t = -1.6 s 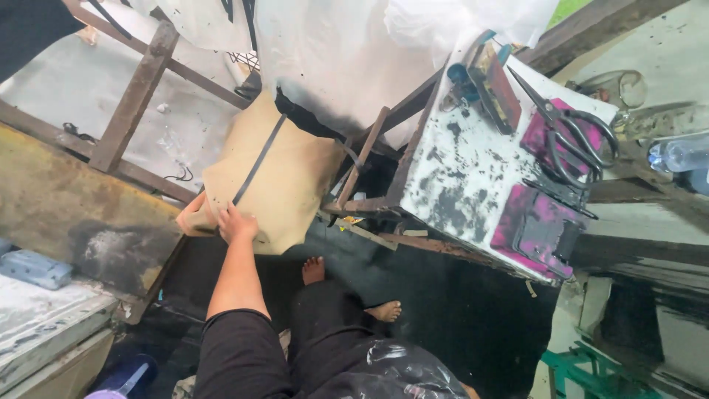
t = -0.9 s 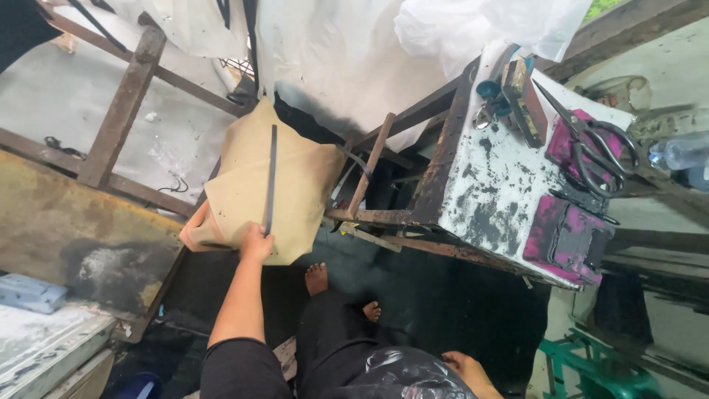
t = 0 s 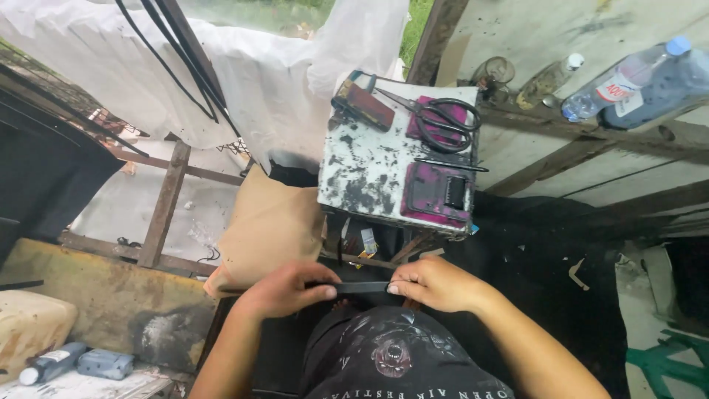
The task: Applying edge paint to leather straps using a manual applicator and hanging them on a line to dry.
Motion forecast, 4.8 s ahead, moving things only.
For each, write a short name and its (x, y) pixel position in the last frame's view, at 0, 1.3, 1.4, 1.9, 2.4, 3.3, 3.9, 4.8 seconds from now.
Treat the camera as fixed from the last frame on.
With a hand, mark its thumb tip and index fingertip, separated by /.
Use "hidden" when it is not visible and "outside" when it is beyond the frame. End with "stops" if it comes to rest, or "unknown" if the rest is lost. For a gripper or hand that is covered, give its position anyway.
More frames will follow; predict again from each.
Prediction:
black leather strap: (362, 287) (409, 164) (407, 158) (459, 154) (489, 168) (403, 154) (392, 170) (449, 186)
left hand: (337, 292)/(340, 283) (335, 157)/(337, 148) (351, 154)/(351, 147) (463, 165)/(456, 159) (495, 171)/(478, 173) (370, 148)/(365, 138) (335, 156)/(335, 153) (394, 172)/(392, 173)
right hand: (391, 285)/(405, 296) (486, 185)/(479, 168) (480, 187)/(476, 175) (465, 184)/(467, 177) (456, 183)/(464, 185) (452, 184)/(445, 174) (458, 185)/(453, 185) (515, 197)/(510, 199)

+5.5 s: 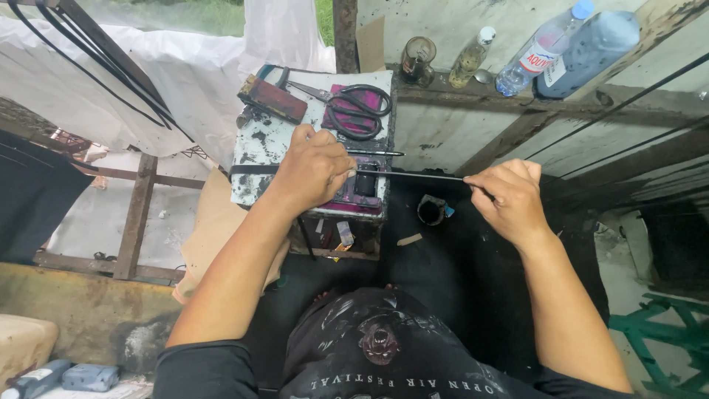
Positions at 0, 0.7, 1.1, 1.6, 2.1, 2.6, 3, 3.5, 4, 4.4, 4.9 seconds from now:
black leather strap: (399, 174) (393, 173) (351, 165) (334, 171) (369, 173) (396, 175) (397, 182) (339, 170) (326, 171) (350, 173) (386, 177)
left hand: (351, 166)/(349, 169) (364, 169)/(364, 166) (324, 170)/(329, 163) (295, 169)/(294, 163) (333, 169)/(331, 169) (362, 174)/(361, 170) (375, 178)/(379, 174) (292, 168)/(294, 161) (285, 170)/(283, 165) (310, 171)/(308, 165) (344, 172)/(343, 171)
right hand: (474, 183)/(469, 184) (433, 177)/(429, 174) (392, 172)/(384, 171) (389, 179)/(378, 176) (425, 181)/(415, 178) (452, 182)/(443, 180) (428, 180)/(415, 181) (399, 177)/(388, 174) (387, 179)/(374, 174) (411, 178)/(398, 176) (446, 180)/(434, 182)

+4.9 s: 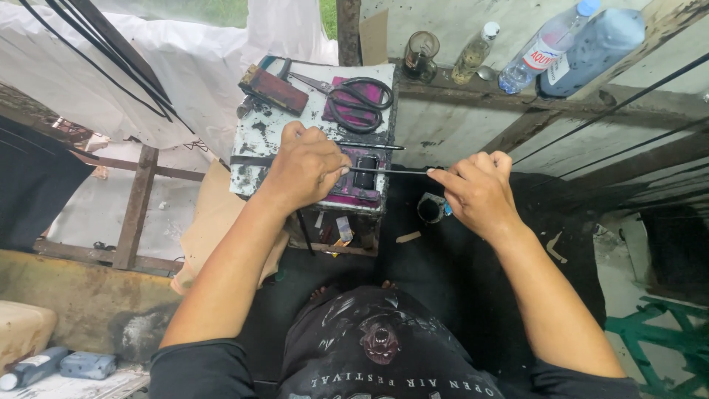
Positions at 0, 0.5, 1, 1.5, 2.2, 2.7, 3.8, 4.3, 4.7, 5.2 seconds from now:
black leather strap: (388, 172) (403, 170) (393, 174) (392, 177) (390, 169) (376, 171) (368, 171) (397, 177) (410, 183) (395, 174)
left hand: (346, 166)/(345, 166) (358, 162)/(357, 160) (343, 161)/(344, 160) (343, 162)/(342, 159) (342, 156)/(342, 158) (340, 162)/(345, 158) (328, 166)/(326, 163) (359, 169)/(357, 169) (371, 173)/(370, 170) (364, 166)/(371, 164)
right hand: (448, 177)/(435, 178) (463, 177)/(454, 177) (454, 184)/(445, 183) (451, 193)/(444, 189) (449, 179)/(438, 180) (414, 175)/(405, 169) (428, 177)/(415, 175) (457, 184)/(445, 182) (463, 191)/(454, 187) (431, 178)/(421, 171)

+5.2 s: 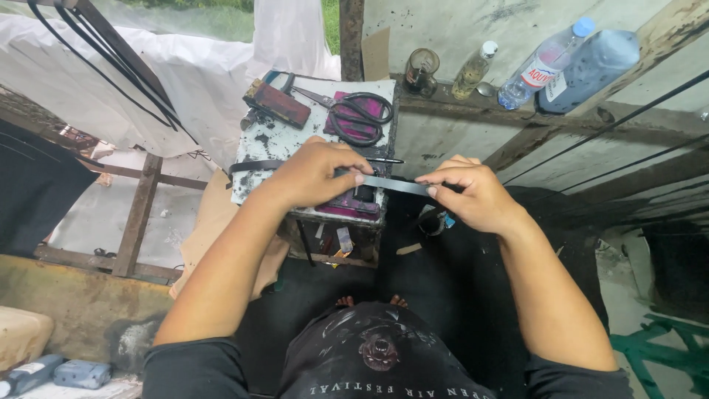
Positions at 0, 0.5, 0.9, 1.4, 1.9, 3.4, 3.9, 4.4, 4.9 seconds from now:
black leather strap: (395, 185) (338, 172) (345, 176) (378, 179) (406, 183) (339, 174) (366, 176) (398, 181) (415, 188)
left hand: (364, 177)/(372, 175) (290, 167)/(291, 163) (302, 168)/(303, 169) (337, 169)/(335, 173) (365, 175)/(363, 172) (294, 170)/(294, 167) (324, 168)/(323, 169) (356, 171)/(354, 175) (376, 176)/(378, 176)
right hand: (431, 189)/(421, 182) (398, 183)/(385, 178) (406, 185)/(393, 181) (439, 191)/(427, 187) (464, 191)/(452, 189) (399, 182)/(384, 178) (428, 181)/(413, 181) (457, 188)/(443, 188) (471, 197)/(458, 196)

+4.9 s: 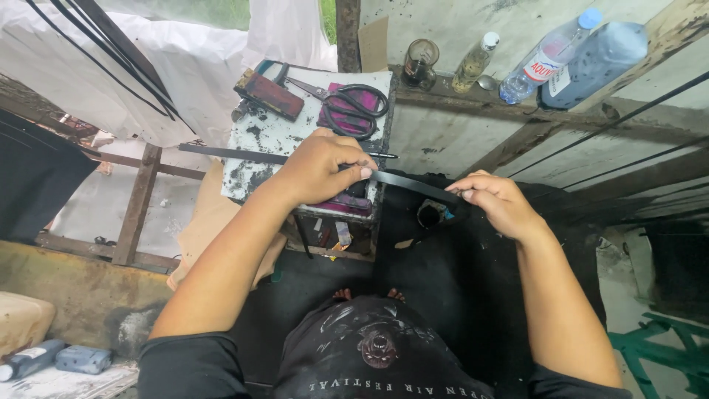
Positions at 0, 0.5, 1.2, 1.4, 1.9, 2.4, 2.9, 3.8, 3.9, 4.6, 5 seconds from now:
black leather strap: (410, 184) (392, 179) (319, 166) (311, 166) (331, 167) (367, 173) (396, 179) (414, 185) (414, 184) (343, 169) (338, 165)
left hand: (370, 171)/(372, 171) (353, 174)/(363, 170) (263, 161)/(263, 154) (256, 161)/(256, 155) (275, 162)/(277, 157) (314, 164)/(314, 164) (344, 167)/(344, 170) (375, 170)/(375, 169) (378, 171)/(378, 169) (287, 161)/(288, 156) (289, 158)/(289, 155)
right hand: (467, 194)/(454, 193) (431, 187)/(420, 177) (385, 179)/(373, 172) (377, 177)/(365, 172) (396, 177)/(385, 173) (434, 183)/(420, 179) (463, 192)/(451, 188) (459, 188)/(440, 187) (453, 184)/(434, 182) (407, 179)/(393, 175) (398, 177)/(387, 173)

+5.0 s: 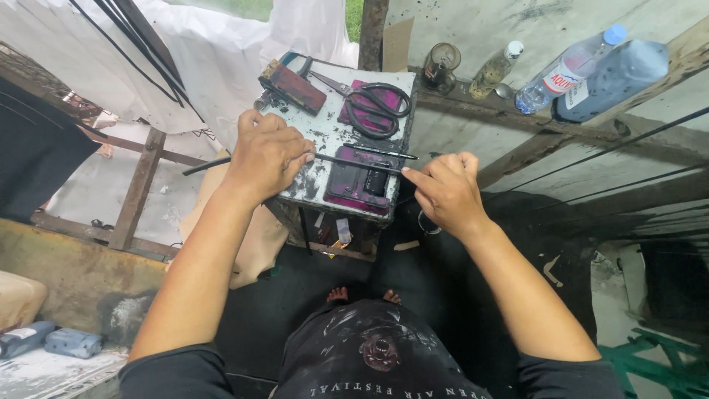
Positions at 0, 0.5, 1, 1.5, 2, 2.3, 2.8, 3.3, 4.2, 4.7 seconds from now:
black leather strap: (359, 164) (389, 171) (418, 178) (441, 192) (444, 190) (402, 184) (352, 165) (372, 169) (429, 182) (456, 192)
left hand: (310, 153)/(311, 151) (344, 158)/(341, 159) (373, 165)/(370, 164) (402, 176)/(396, 176) (420, 182)/(421, 181) (338, 179)/(338, 168) (292, 155)/(290, 149) (317, 157)/(313, 156) (367, 166)/(367, 166) (398, 175)/(392, 175)
right hand: (417, 179)/(407, 174) (450, 184)/(437, 180) (478, 192)/(468, 189) (486, 203)/(478, 202) (472, 196)/(461, 188) (462, 191)/(449, 186) (419, 177)/(405, 174) (440, 181)/(424, 178) (497, 202)/(484, 197) (527, 215)/(516, 210)

